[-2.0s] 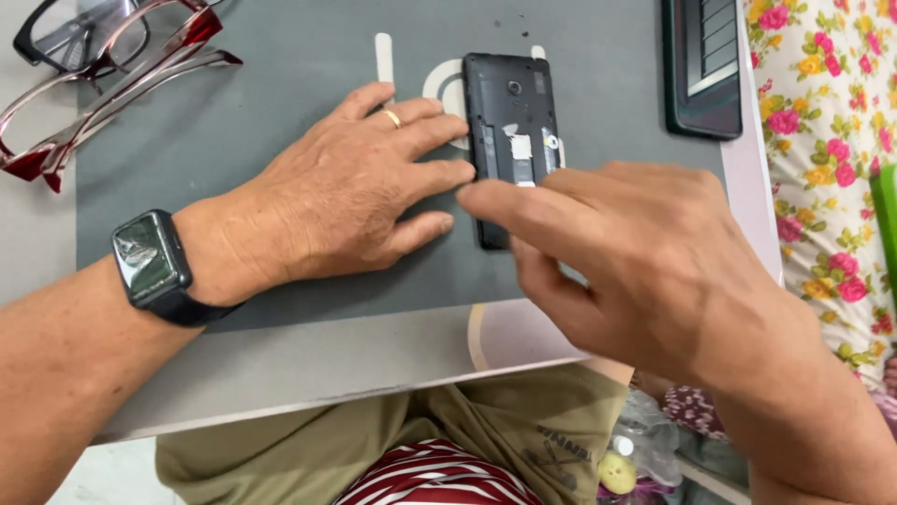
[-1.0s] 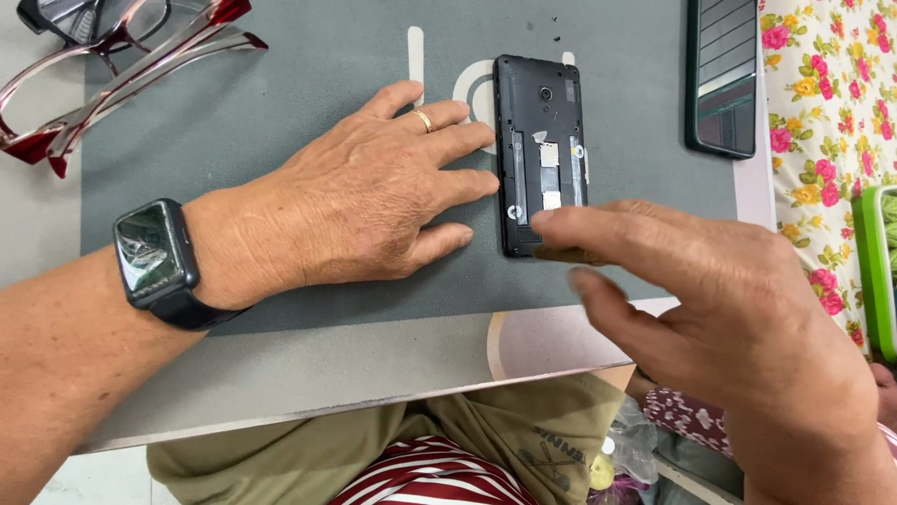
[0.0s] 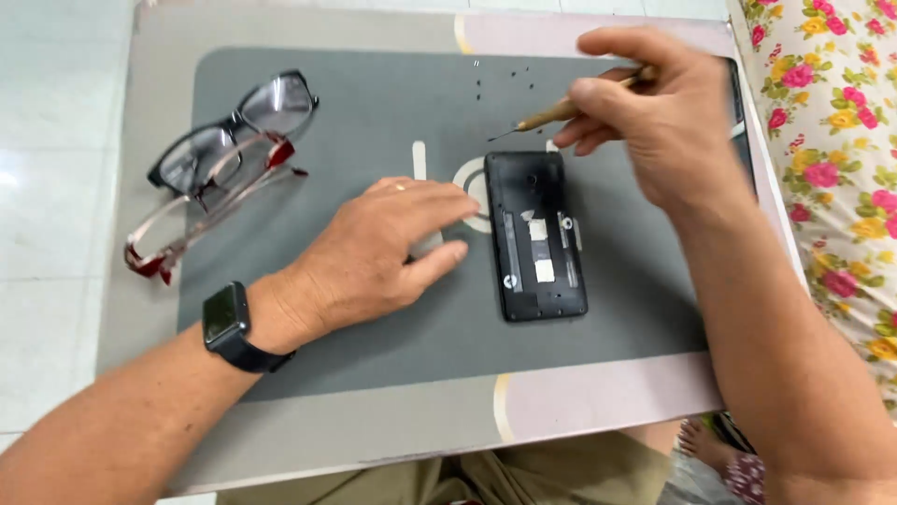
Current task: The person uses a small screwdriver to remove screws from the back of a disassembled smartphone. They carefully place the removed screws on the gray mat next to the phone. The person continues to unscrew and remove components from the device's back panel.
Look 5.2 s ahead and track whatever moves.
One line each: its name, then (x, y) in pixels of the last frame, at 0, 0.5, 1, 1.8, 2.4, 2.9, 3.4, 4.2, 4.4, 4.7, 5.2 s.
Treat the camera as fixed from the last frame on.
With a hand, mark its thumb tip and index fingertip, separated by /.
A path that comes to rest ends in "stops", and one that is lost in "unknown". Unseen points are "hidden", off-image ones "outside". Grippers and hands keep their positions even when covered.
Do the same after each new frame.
small brass screwdriver: (577, 105) (569, 99) (584, 90) (612, 75) (611, 69) (634, 66) (632, 146) (627, 323) (619, 328) (605, 317) (612, 307)
tiny black screw: (491, 139) (490, 114) hidden hidden hidden (485, 120) hidden hidden hidden hidden hidden
left hand: (458, 248)/(476, 211) (479, 133)/(486, 101) (484, 115)/(480, 128) (466, 117)/(464, 130) (481, 111)/(474, 135) (430, 161)/(432, 149) (486, 228)/(506, 210) (501, 265)/(493, 245) (502, 266)/(494, 245) (497, 252)/(492, 244) (490, 241)/(482, 242)
right hand: (567, 90)/(576, 49) (573, 80)/(574, 56) (590, 70)/(593, 46) (615, 83)/(635, 36) (627, 58)/(636, 35) (653, 48)/(648, 41) unknown

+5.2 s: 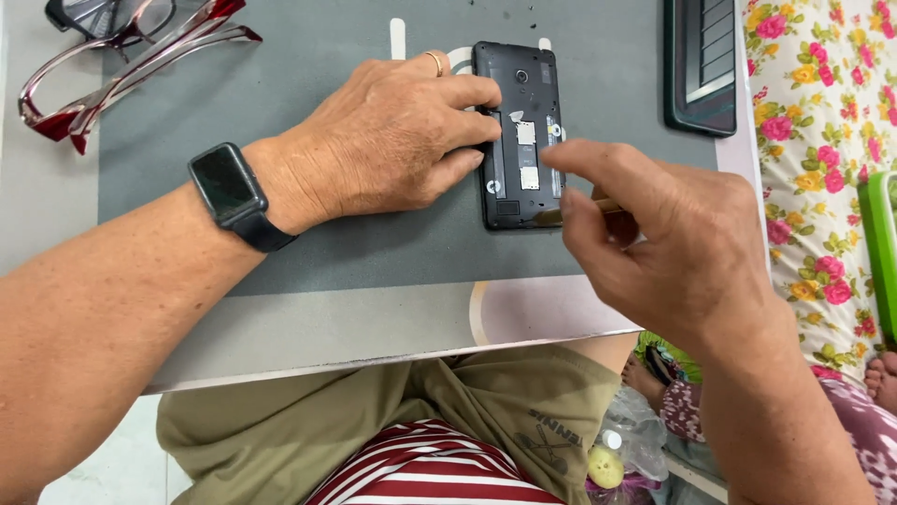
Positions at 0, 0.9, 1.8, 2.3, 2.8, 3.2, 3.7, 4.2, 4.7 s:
small brass screwdriver: (603, 206) (583, 191) (544, 169) (553, 174) (559, 183) (557, 187) (559, 192) (570, 197) (572, 189)
left hand: (472, 142)/(463, 144) (468, 115)/(439, 135) (532, 281)/(496, 181) (532, 288)/(505, 191) (523, 283)/(503, 190) (520, 280)/(502, 192) (518, 277)/(503, 195) stops
right hand: (583, 188)/(553, 164) (549, 175)/(538, 134) (565, 132)/(544, 99) (585, 135)/(558, 85) (588, 133)/(560, 119) (595, 141)/(564, 105) (591, 162)/(557, 98) (600, 174)/(549, 113) (575, 166)/(563, 123)

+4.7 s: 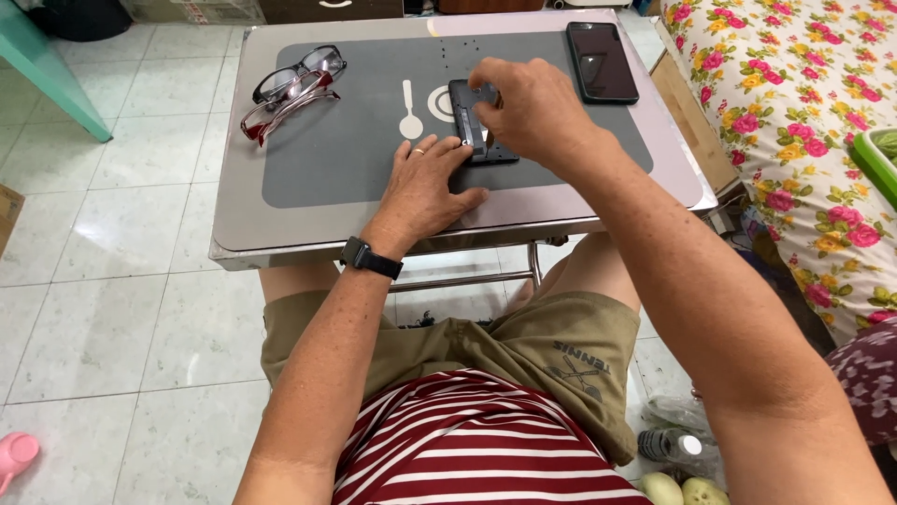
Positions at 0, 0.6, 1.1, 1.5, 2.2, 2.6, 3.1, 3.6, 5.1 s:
right hand: (488, 104)/(477, 85) (508, 111)/(459, 91) (493, 102)/(468, 99) (493, 106)/(473, 85) (489, 90)/(483, 96) (481, 101)/(473, 96) (488, 102)/(468, 86) (493, 101)/(464, 91) (495, 89)/(489, 88)

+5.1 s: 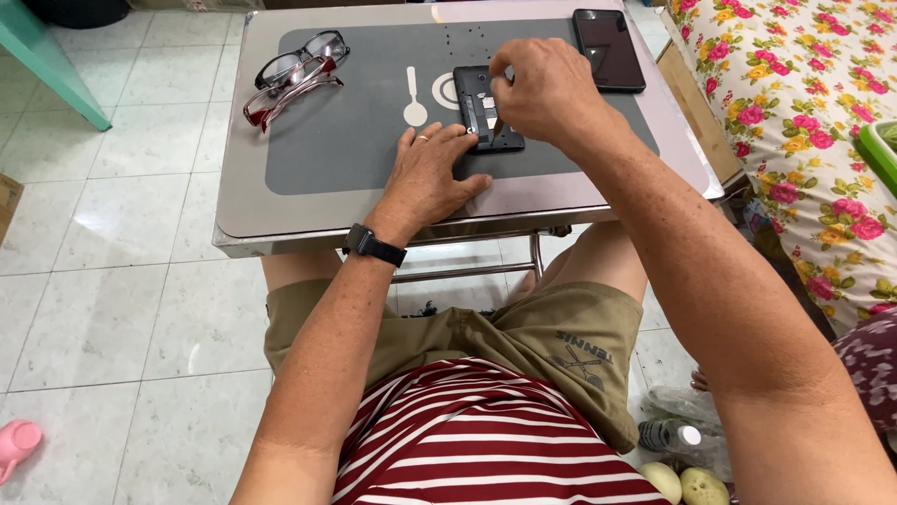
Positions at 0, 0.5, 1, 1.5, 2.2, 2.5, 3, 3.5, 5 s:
right hand: (502, 75)/(495, 74) (506, 81)/(488, 68) (503, 89)/(482, 74) (507, 83)/(477, 76) (502, 86)/(471, 71) (506, 90)/(472, 70) (501, 90)/(468, 75) (502, 78)/(470, 73) (491, 79)/(490, 82)

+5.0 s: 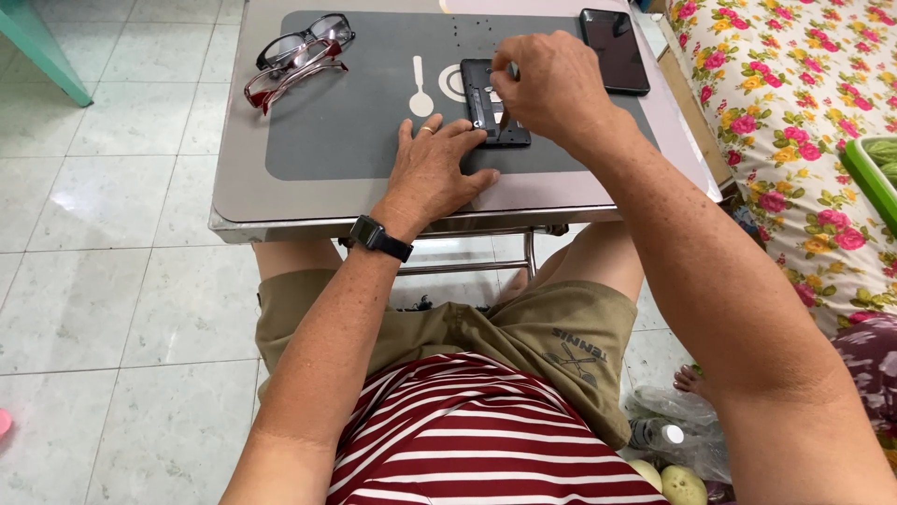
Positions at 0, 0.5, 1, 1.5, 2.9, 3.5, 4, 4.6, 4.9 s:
right hand: (504, 72)/(502, 76) (510, 84)/(523, 96) (501, 78)/(506, 84) (514, 90)/(495, 74) (520, 87)/(508, 92) (509, 78)/(494, 68) (509, 77)/(496, 72) (516, 85)/(477, 63) (513, 91)/(469, 74)

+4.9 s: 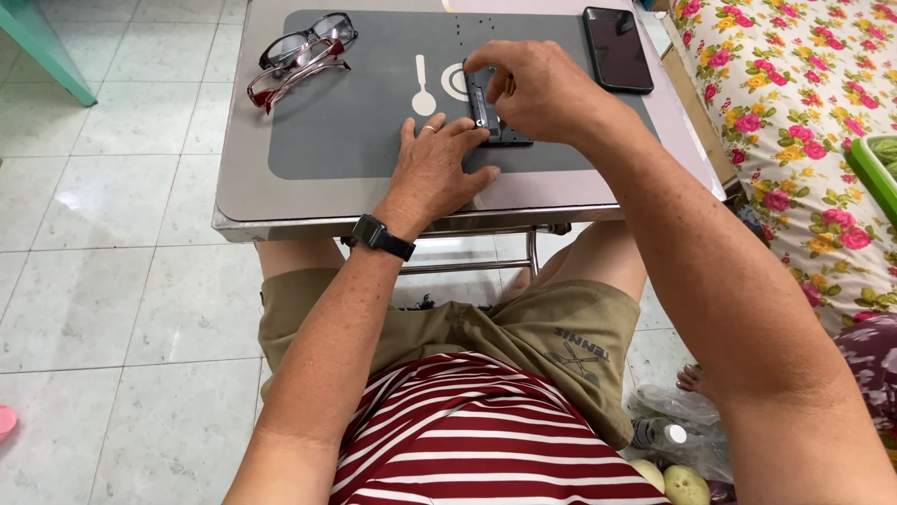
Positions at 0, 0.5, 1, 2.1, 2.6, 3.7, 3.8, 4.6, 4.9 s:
right hand: (514, 89)/(470, 73) (517, 85)/(481, 59) (507, 89)/(518, 101) (523, 75)/(490, 54) (508, 79)/(482, 60) (510, 74)/(473, 61) (507, 78)/(480, 60) stops

